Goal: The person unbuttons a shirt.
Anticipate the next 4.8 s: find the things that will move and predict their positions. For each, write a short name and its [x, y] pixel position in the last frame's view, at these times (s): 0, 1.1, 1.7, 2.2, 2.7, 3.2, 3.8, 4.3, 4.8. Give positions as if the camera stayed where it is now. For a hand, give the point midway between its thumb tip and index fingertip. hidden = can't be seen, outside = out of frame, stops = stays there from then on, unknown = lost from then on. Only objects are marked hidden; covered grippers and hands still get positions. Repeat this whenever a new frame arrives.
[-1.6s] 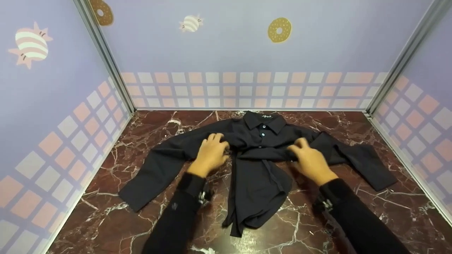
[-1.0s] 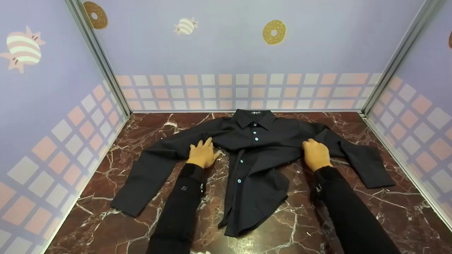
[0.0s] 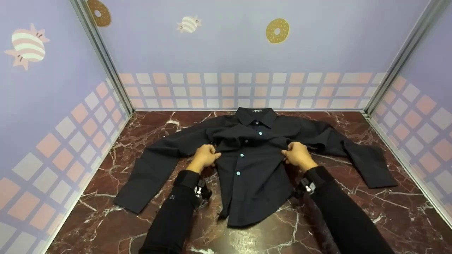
black button-up shirt: [251, 159] [254, 161] [256, 166] [257, 149] stops
right hand: [280, 149] [270, 160] [277, 179] [275, 132] [276, 137] [268, 137] [265, 149] [285, 134] [302, 153]

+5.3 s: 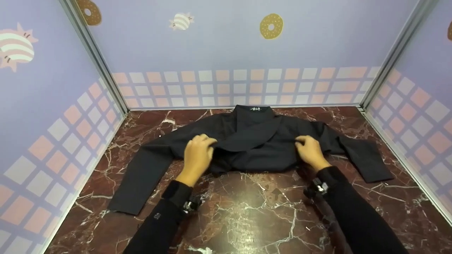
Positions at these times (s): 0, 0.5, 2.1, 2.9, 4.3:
black button-up shirt: [253, 147] [254, 158] [254, 167] stops
left hand: [211, 141] [211, 168] [219, 164] [207, 171] [193, 170]
right hand: [294, 138] [300, 170] [288, 160] [281, 156] [307, 164]

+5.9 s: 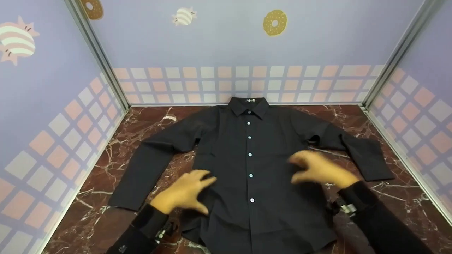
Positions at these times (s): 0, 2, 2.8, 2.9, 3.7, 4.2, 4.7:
left hand: [208, 191] [174, 159] unknown
right hand: [288, 174] [332, 155] [334, 157] unknown

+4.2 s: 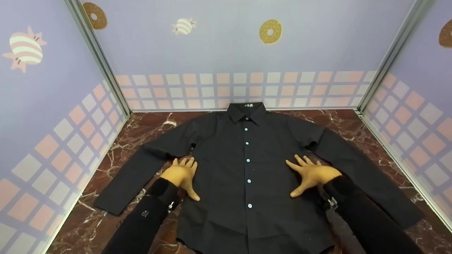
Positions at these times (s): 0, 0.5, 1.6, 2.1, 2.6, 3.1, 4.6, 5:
black button-up shirt: [249, 173] [249, 173] [248, 162] [248, 160] [253, 160] [255, 157] [250, 161] [249, 160]
left hand: [196, 174] [224, 139] [243, 134] [248, 138] [257, 162] [253, 151] [246, 165] [246, 156]
right hand: [285, 172] [267, 132] [245, 116] [249, 106] [253, 87] [250, 85] [251, 165] [251, 156]

